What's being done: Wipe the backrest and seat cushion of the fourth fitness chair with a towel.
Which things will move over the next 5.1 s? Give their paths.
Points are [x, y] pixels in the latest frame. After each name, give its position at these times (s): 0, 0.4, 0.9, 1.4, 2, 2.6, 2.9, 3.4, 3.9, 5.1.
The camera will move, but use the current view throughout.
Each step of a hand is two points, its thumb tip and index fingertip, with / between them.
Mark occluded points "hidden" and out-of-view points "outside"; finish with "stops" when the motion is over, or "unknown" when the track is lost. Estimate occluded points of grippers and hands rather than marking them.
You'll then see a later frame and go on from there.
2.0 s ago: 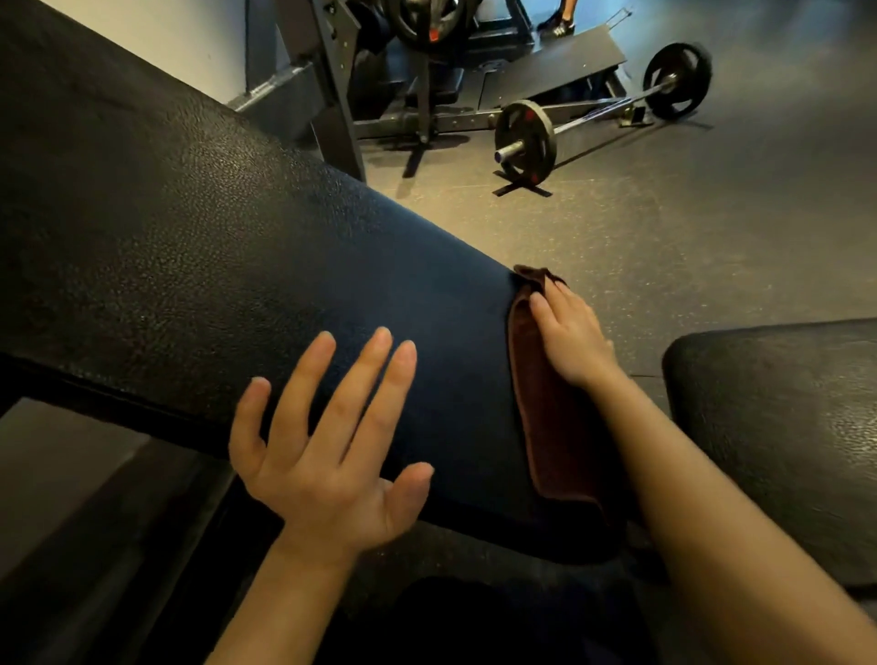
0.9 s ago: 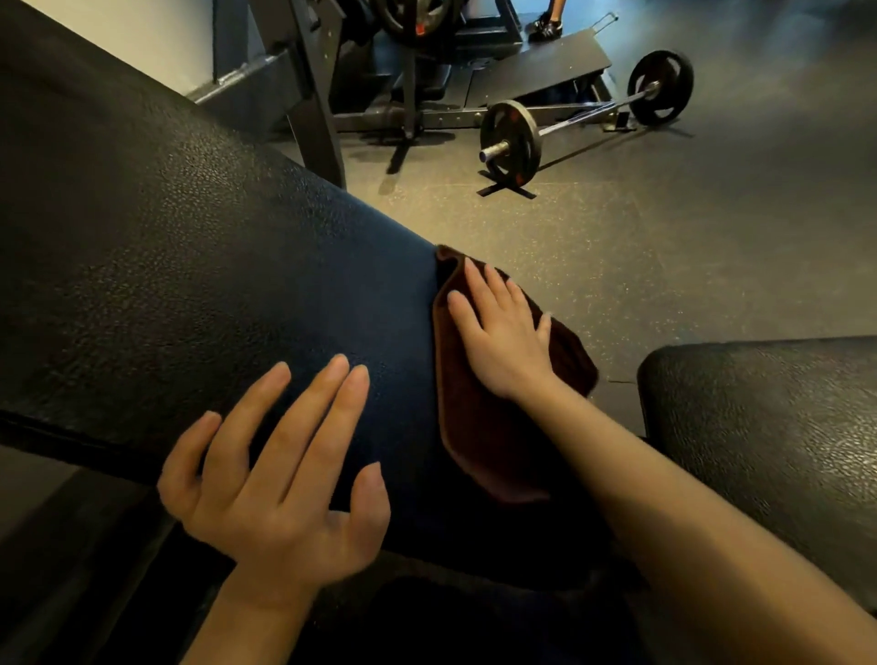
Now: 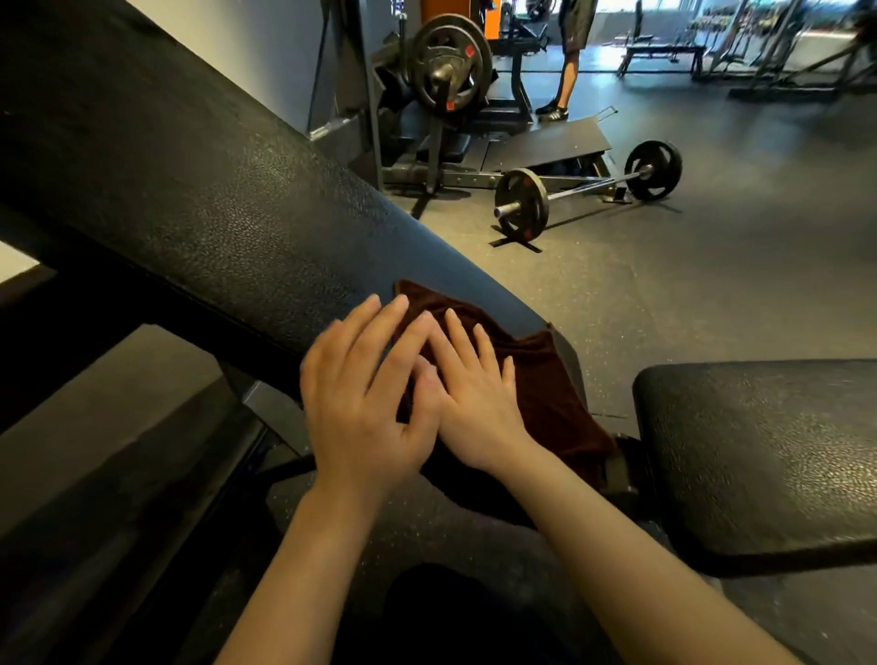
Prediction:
dark brown towel: [504, 391] [474, 362] [458, 320] [416, 311] [448, 310] [543, 433] [542, 387] [537, 436] [494, 403] [460, 374]
left hand: [420, 349]/[416, 305] [338, 266]/[325, 231] [343, 264]/[320, 203] [240, 221]/[240, 184] [223, 229]/[228, 209] [439, 366]/[437, 328] [440, 375]/[443, 328] [429, 358]/[430, 326] [367, 307]/[382, 277] [274, 260]/[283, 224]
right hand: [413, 360]/[424, 307] [407, 252]/[429, 231] [325, 303]/[329, 246] [324, 245]/[325, 201] [380, 280]/[385, 235] [500, 383]/[502, 341] [507, 298]/[516, 286] [476, 377]/[494, 341] [434, 307]/[444, 272] [345, 357]/[329, 299]

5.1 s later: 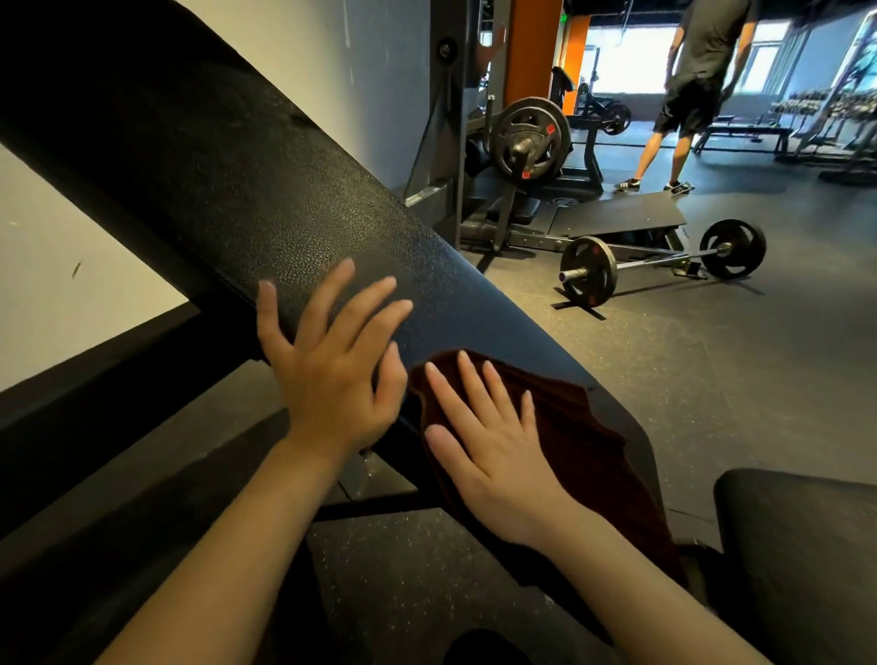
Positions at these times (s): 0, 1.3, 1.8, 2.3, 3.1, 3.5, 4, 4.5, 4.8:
dark brown towel: [545, 459] [496, 378] [455, 377] [389, 322] [303, 260] [304, 195] [213, 80] [222, 90] [140, 56]
left hand: [384, 327]/[394, 294] [388, 328]/[386, 281] [285, 336]/[275, 273] [175, 353]/[84, 283] [127, 235]/[64, 182] [68, 38]/outside [35, 33]/outside [10, 11]/outside outside
right hand: [436, 425]/[425, 366] [414, 298]/[417, 259] [316, 352]/[309, 287] [270, 211]/[275, 175] [147, 187]/[124, 131] [205, 90]/[211, 64] outside outside outside

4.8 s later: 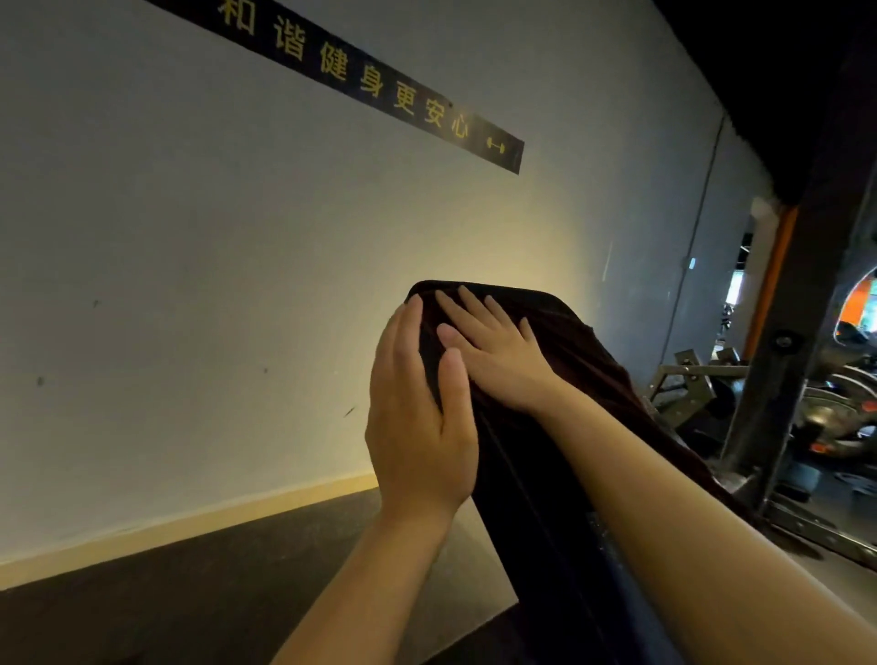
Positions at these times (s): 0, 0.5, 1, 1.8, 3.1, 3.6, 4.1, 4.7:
dark brown towel: [562, 370] [591, 432] [575, 379] outside outside outside outside hidden
left hand: [455, 347]/[427, 291] [645, 519]/[622, 440] [623, 535]/[633, 440] [478, 653]/[450, 547] outside outside outside outside
right hand: [440, 324]/[439, 284] [519, 443]/[519, 382] [530, 318]/[535, 297] [583, 625]/[589, 506] outside/[603, 522] outside/[864, 663] outside unknown

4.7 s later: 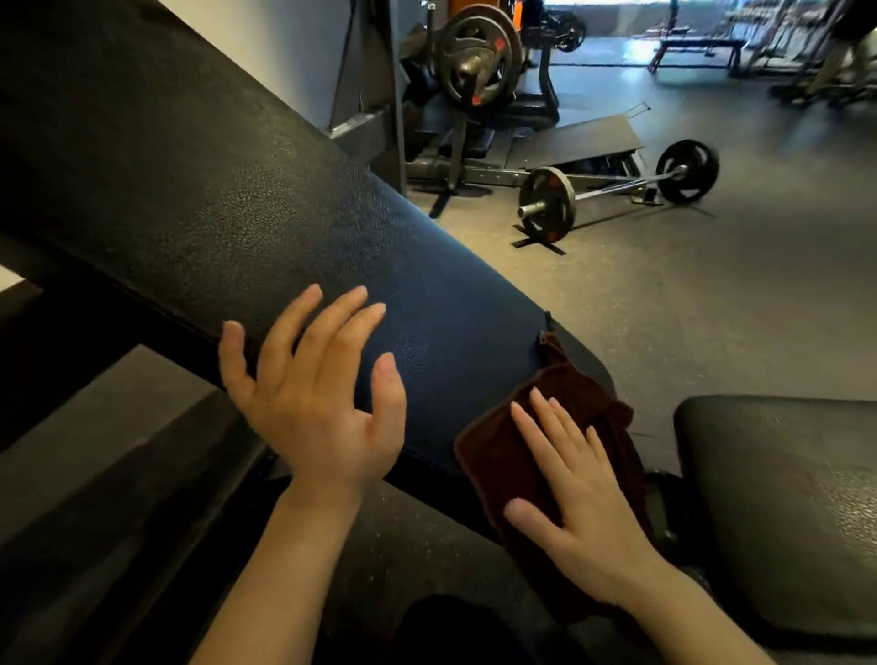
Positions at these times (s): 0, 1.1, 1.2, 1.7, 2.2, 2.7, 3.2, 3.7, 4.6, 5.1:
dark brown towel: [555, 459] [588, 510] [604, 507] outside [773, 567] [761, 495] [784, 536] [779, 549] outside outside
left hand: [375, 338]/[366, 304] [379, 333]/[363, 290] [427, 356]/[404, 308] [607, 473]/[605, 416] [597, 467]/[583, 430] [594, 470]/[591, 424] [595, 468]/[585, 431] [596, 471]/[585, 437] [608, 474]/[592, 449] [841, 606]/[822, 546]
right hand: [509, 495]/[517, 399] [590, 484]/[579, 445] [642, 492]/[606, 481] outside [683, 558]/[699, 489] [670, 427]/[682, 386] [676, 482]/[690, 427] [663, 498]/[674, 441] [855, 658]/[850, 551] outside

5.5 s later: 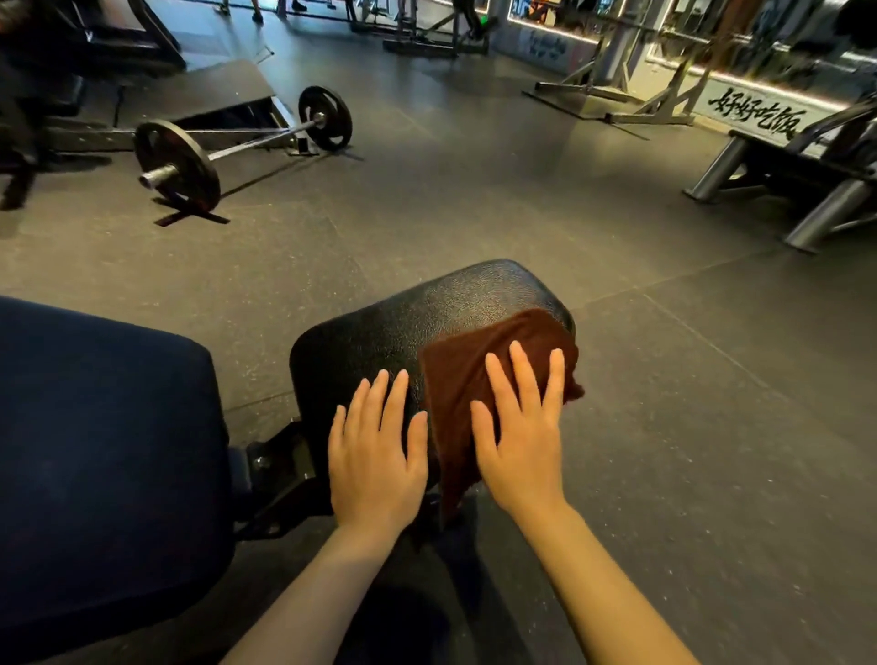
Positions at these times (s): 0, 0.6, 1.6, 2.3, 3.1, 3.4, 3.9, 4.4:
dark brown towel: [496, 391] [510, 338] [485, 314] [476, 318] [440, 305] [402, 339] [412, 335] [481, 324]
left hand: [414, 413]/[396, 377] [399, 408]/[378, 381] [383, 372]/[360, 357] [389, 363]/[363, 356] [358, 377]/[323, 356] [345, 380]/[306, 368] [376, 383]/[329, 364] [359, 388]/[320, 386]
right hand: [476, 400]/[492, 359] [481, 307]/[483, 266] [450, 294]/[460, 279] [378, 310]/[404, 317] [432, 320]/[401, 306] [355, 349]/[342, 334] [409, 333]/[394, 316] [434, 375]/[402, 353]

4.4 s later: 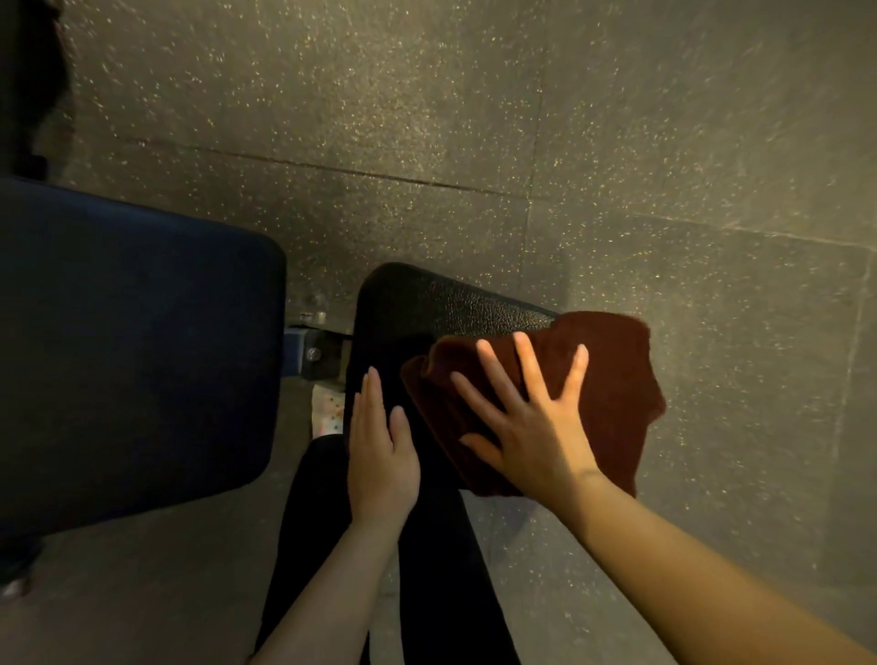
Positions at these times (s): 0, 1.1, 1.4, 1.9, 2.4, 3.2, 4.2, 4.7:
dark brown towel: [548, 404] [536, 359] [472, 337] [564, 379] [556, 389] [500, 385] [437, 322] [538, 423]
left hand: [396, 404]/[369, 363] [469, 393]/[381, 341] [459, 398]/[388, 343] [494, 450]/[423, 369] [476, 450]/[430, 378] [232, 431]/[237, 364] [234, 426]/[242, 361] [241, 426]/[240, 363]
right hand: [466, 430]/[460, 368] [480, 337]/[509, 289] [401, 302]/[416, 243] [566, 395]/[580, 337] [505, 363]/[512, 311] [414, 389]/[422, 330] [381, 292]/[415, 248] [498, 467]/[514, 391]

